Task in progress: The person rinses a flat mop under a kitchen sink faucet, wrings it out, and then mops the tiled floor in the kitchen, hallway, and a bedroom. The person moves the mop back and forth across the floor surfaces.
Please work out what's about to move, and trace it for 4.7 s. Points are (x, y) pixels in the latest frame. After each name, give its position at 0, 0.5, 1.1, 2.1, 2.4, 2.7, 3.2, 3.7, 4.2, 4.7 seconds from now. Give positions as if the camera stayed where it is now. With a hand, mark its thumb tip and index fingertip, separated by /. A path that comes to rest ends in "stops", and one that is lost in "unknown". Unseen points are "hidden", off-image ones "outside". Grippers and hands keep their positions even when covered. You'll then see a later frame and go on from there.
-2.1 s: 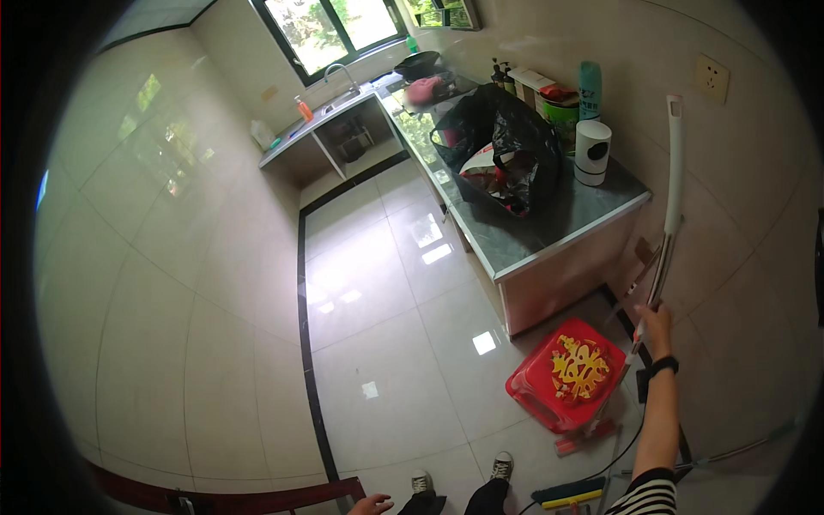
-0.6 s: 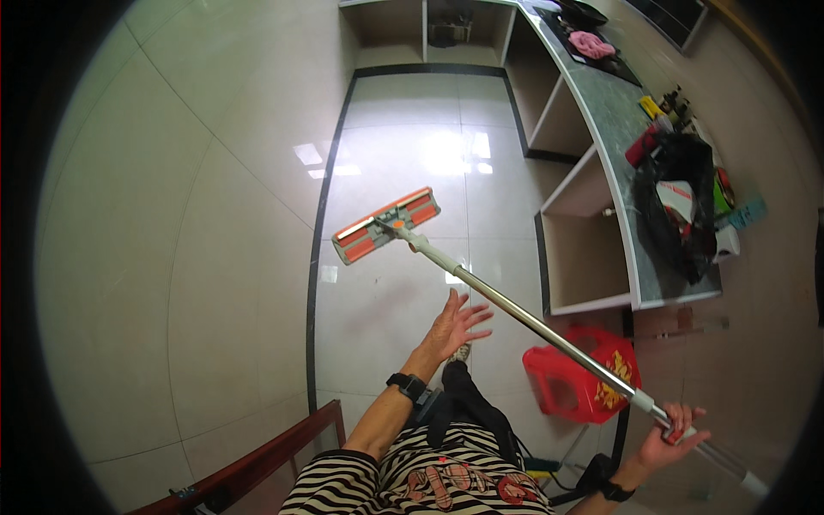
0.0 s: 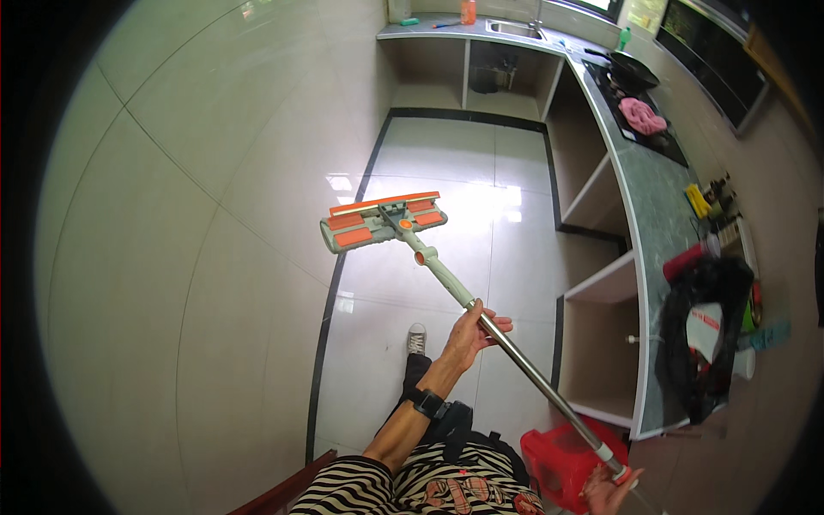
orange and grey flat mop: (461, 294) (463, 187) (571, 135) (541, 64) (549, 55) (536, 41) (522, 43) stops
left hand: (476, 300)/(493, 313) (492, 212)/(488, 227) (462, 158)/(459, 159) (466, 76)/(462, 81) (483, 67)/(479, 74) (482, 35)/(480, 37) (507, 10)/(507, 11) (532, 29)/(534, 26) (526, 27)/(529, 24) (525, 45)/(526, 51)
right hand: (639, 465)/(622, 458) (489, 260)/(505, 238) (544, 164)/(544, 172) (538, 77)/(544, 84) (551, 66)/(556, 71) (542, 53)/(547, 56) (530, 50)/(533, 52) (526, 48)/(531, 49) (531, 47)/(534, 48) (534, 46)/(539, 49)

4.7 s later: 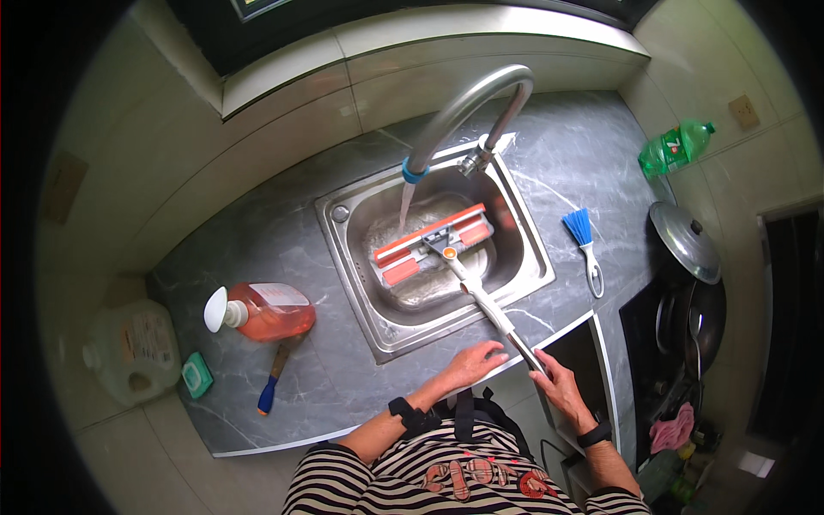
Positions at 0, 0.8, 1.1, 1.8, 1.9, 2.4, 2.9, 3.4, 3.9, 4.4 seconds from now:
orange and grey flat mop: (487, 304) (472, 306) (468, 316) (468, 325) (469, 324) (472, 321) (481, 322) (489, 319) (515, 302) (481, 292)
left hand: (503, 359)/(501, 348) (480, 320)/(483, 321) (475, 325)/(477, 326) (438, 219)/(442, 204) (422, 230)/(424, 226) (442, 214)/(449, 201) (457, 202)/(460, 187) (419, 236)/(415, 235) (433, 267)/(432, 269) (470, 311)/(463, 303)
right hand: (531, 375)/(538, 348) (510, 394)/(508, 398) (498, 393)/(504, 400) (499, 394)/(506, 396) (498, 395)/(505, 397) (502, 393)/(508, 396) (508, 393)/(514, 397) (504, 392)/(508, 395) (544, 382)/(550, 370) (534, 345)/(531, 318)

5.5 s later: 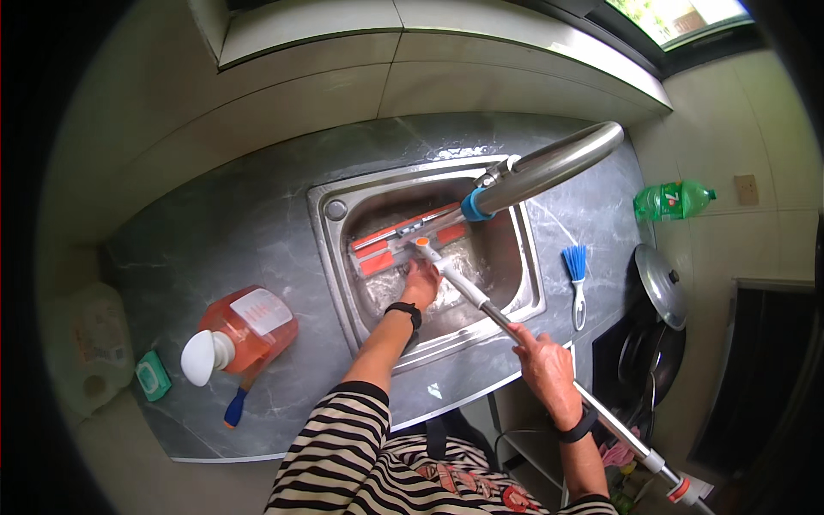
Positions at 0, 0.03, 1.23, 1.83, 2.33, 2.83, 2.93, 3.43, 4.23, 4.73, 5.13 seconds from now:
orange and grey flat mop: (470, 291) (469, 290) (467, 317) (475, 344) (490, 349) (505, 353) (510, 351) (503, 343) (499, 340) (500, 347) (503, 351)
left hand: (434, 286)/(438, 271) (433, 283)/(438, 268) (431, 342)/(426, 319) (446, 317)/(439, 313) (476, 304)/(477, 304) (511, 323)/(502, 312) (517, 323)/(509, 312) (439, 279)/(432, 268) (467, 220)/(454, 196) (479, 198)/(475, 169) (418, 270)/(421, 247)
right hand: (518, 350)/(514, 325) (518, 350)/(514, 325) (510, 382)/(510, 359) (508, 435)/(511, 412) (503, 439)/(496, 425) (491, 427)/(487, 422) (491, 423)/(489, 416) (489, 417)/(489, 411) (475, 417)/(477, 412) stops

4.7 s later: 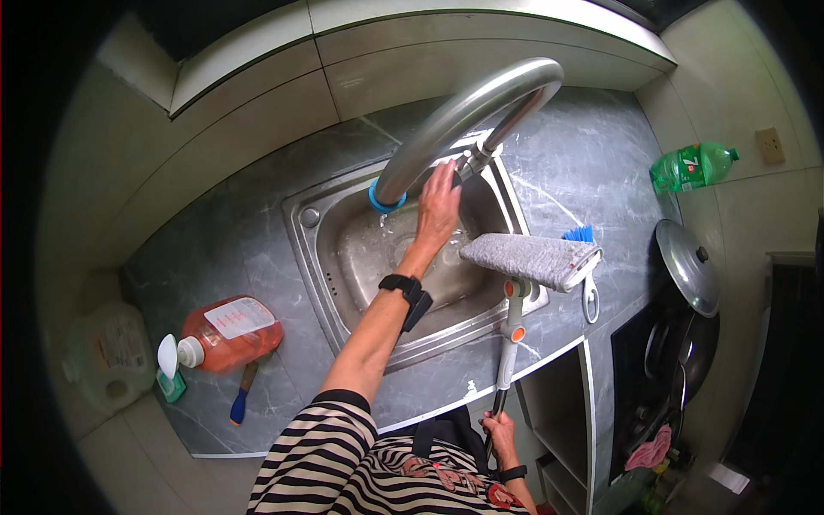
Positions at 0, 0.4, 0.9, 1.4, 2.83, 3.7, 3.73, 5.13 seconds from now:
orange and grey flat mop: (510, 345) (513, 350) (511, 355) (513, 349) (520, 338) (516, 343) (515, 343) (505, 236)
round metal drain cover: (406, 255) (406, 255) (418, 256) (416, 256) (366, 299) (272, 259) (271, 259) hidden
left hand: (459, 188)/(450, 158) (419, 269)/(419, 245) (414, 256)/(415, 239) (409, 237)/(409, 232) (360, 301)/(348, 278) (281, 280)/(270, 276) (284, 280)/(274, 275) (500, 263)/(504, 254)

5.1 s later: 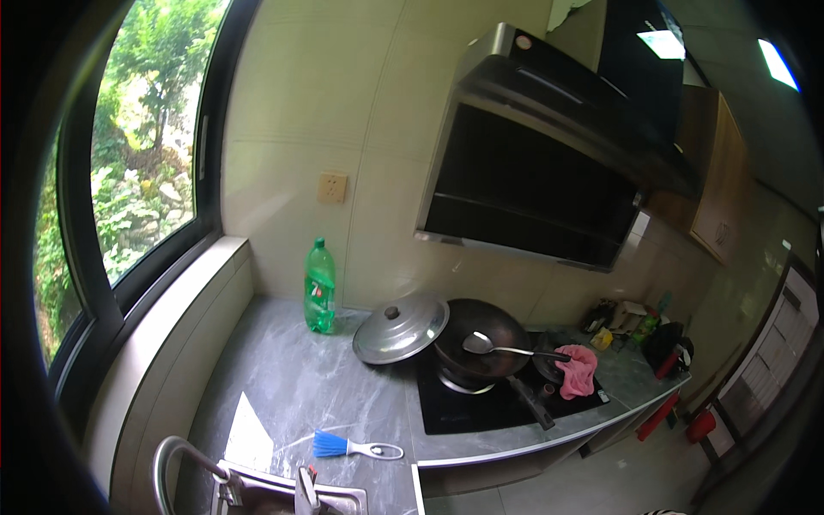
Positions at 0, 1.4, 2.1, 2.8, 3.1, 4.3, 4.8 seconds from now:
orange and grey flat mop: (306, 492) outside outside outside stops
left hand: (333, 501)/(328, 493) outside outside outside outside outside outside

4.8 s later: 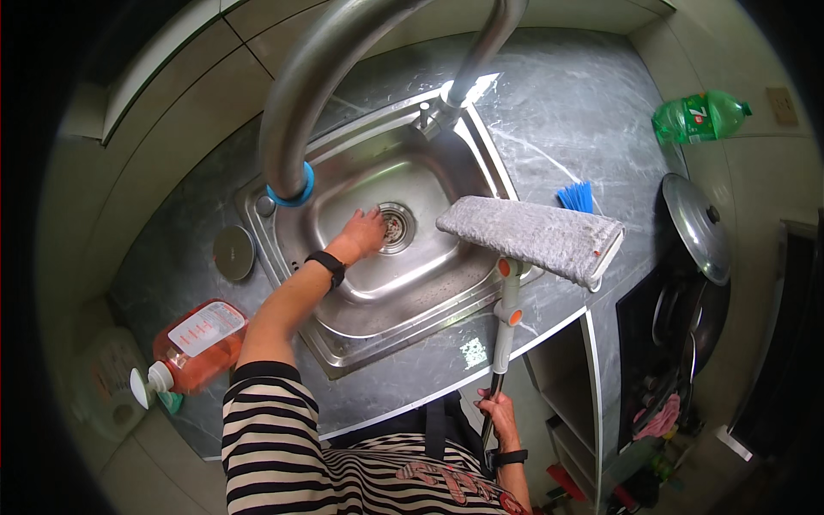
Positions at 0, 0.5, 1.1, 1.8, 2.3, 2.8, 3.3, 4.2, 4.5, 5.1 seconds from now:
orange and grey flat mop: (506, 328) (512, 326) (508, 324) (510, 326) (511, 321) (511, 316) (510, 312) (505, 312) stops
steel gooseneck faucet: (360, 18) (360, 18) (360, 18) (360, 18) (360, 18) (360, 18) outside outside outside outside
left hand: (384, 245)/(389, 224) (412, 236)/(408, 203) (384, 278)/(378, 281) (420, 241)/(409, 212) (431, 233)/(429, 215) (386, 192)/(376, 168) (445, 117)/(426, 89) (316, 156)/(272, 71) (280, 101)/(256, 40) (267, 80)/(252, 39)

